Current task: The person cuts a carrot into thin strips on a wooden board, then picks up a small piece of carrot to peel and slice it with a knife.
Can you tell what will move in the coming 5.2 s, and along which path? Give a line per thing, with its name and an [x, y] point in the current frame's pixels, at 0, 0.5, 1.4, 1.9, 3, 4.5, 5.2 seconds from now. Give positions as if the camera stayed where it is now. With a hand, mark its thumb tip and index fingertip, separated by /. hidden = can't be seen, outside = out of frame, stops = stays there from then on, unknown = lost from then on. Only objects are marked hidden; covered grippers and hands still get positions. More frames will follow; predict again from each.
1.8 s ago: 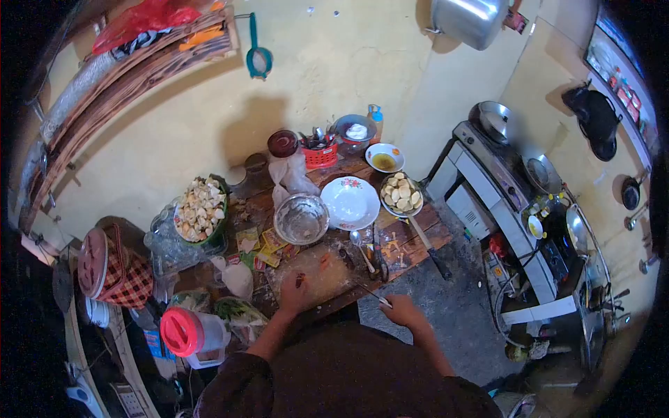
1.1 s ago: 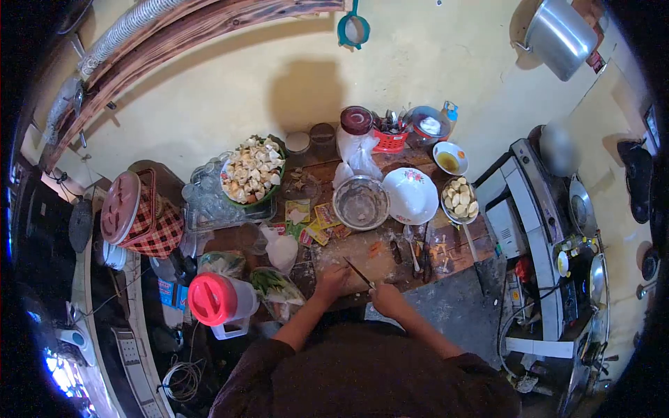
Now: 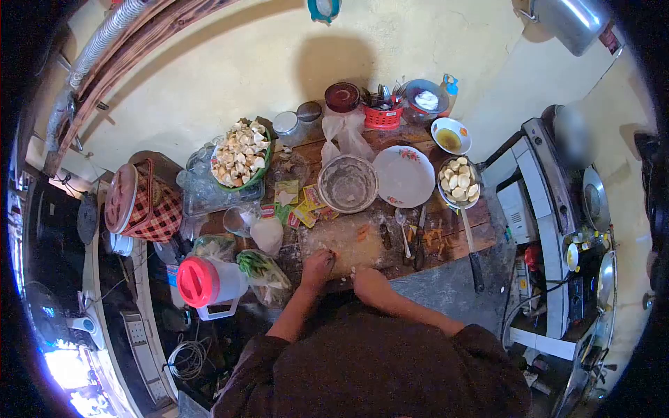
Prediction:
right hand: [353, 276]/[361, 276] [352, 279]/[355, 278] [348, 275]/[357, 277] [347, 274]/[355, 275] [349, 267]/[354, 264] [357, 279]/[365, 277] [353, 281]/[360, 284]

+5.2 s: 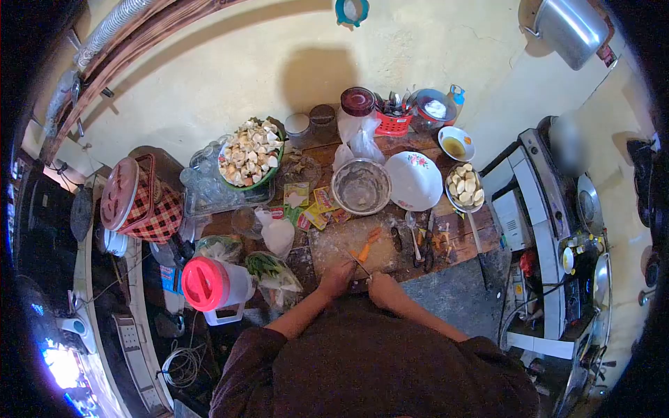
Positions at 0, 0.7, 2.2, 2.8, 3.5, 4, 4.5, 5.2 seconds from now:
kitchen knife: [361, 265] [359, 265] [361, 260] [353, 267] [349, 264] stops
left hand: [353, 270]/[355, 265] [354, 269]/[354, 265] [341, 269]/[337, 258] [345, 272]/[343, 265] stops
right hand: [369, 282]/[376, 285] [368, 279]/[374, 281] [371, 278]/[377, 277] [362, 281]/[368, 281] [359, 280]/[365, 280] stops

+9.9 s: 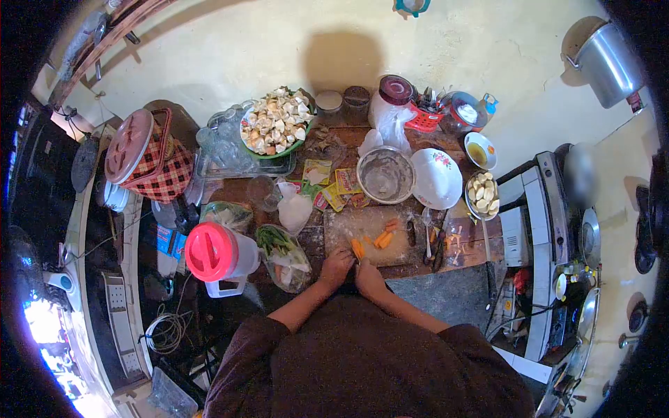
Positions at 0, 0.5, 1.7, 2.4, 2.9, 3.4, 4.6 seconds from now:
kitchen knife: [353, 253] [354, 252] [356, 253] [386, 241] [402, 243] [411, 240] [385, 254]
orange carrot piece: [356, 249] [357, 247] [359, 245] [367, 244] [356, 233] [346, 224] [346, 224]
left hand: [352, 262]/[352, 257] [352, 263]/[353, 258] [352, 260]/[352, 257] [363, 247]/[364, 240] [352, 229]/[353, 225] [376, 234]/[375, 221] [371, 259]/[368, 256]
right hand: [358, 266]/[364, 265] [360, 270]/[366, 265] [363, 271]/[368, 270] [391, 261]/[395, 261] [404, 262]/[405, 265] [413, 260]/[412, 264] [389, 269]/[392, 271]

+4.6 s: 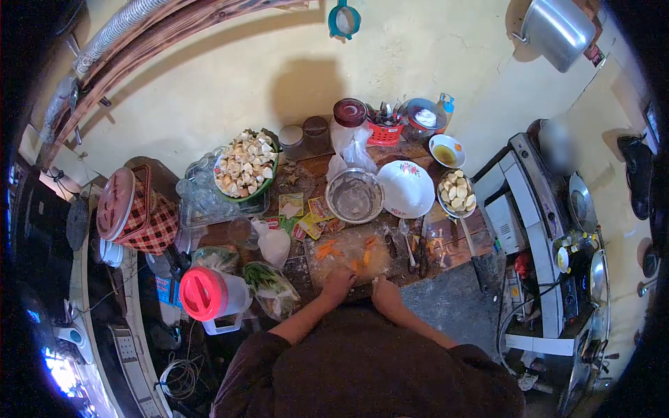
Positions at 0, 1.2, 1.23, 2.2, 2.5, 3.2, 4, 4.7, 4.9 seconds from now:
kitchen knife: [367, 271] [360, 271] [360, 271] [357, 269] stops

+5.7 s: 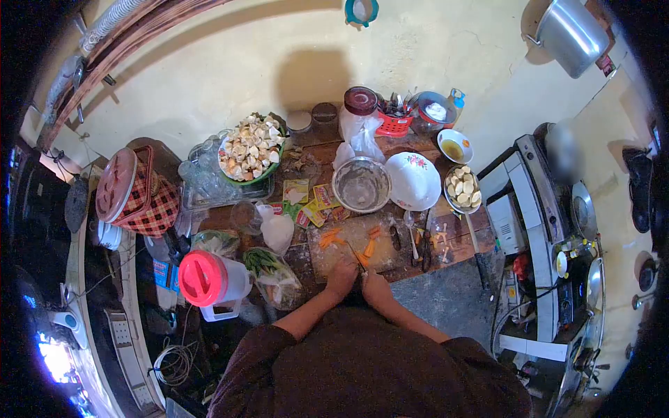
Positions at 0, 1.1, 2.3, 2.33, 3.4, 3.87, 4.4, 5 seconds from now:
kitchen knife: [356, 257] [382, 248] [372, 277] [371, 277] [366, 248] [376, 253] [363, 257] [359, 256]
orange carrot slice: [369, 248] [369, 248] [330, 226] [327, 225] [323, 241] [346, 252] [354, 255] [354, 253]
left hand: [356, 272]/[356, 265] [361, 266]/[362, 253] [327, 230]/[327, 220] [325, 230]/[324, 222] [329, 244]/[325, 236] [354, 258]/[347, 245] [357, 267]/[358, 259] [355, 266]/[355, 262]
right hand: [365, 275]/[370, 276] [388, 266]/[390, 269] [385, 280]/[388, 276] [383, 279]/[386, 275] [372, 269]/[376, 267] [384, 272]/[389, 272] [375, 273]/[381, 273] [369, 271]/[373, 271]

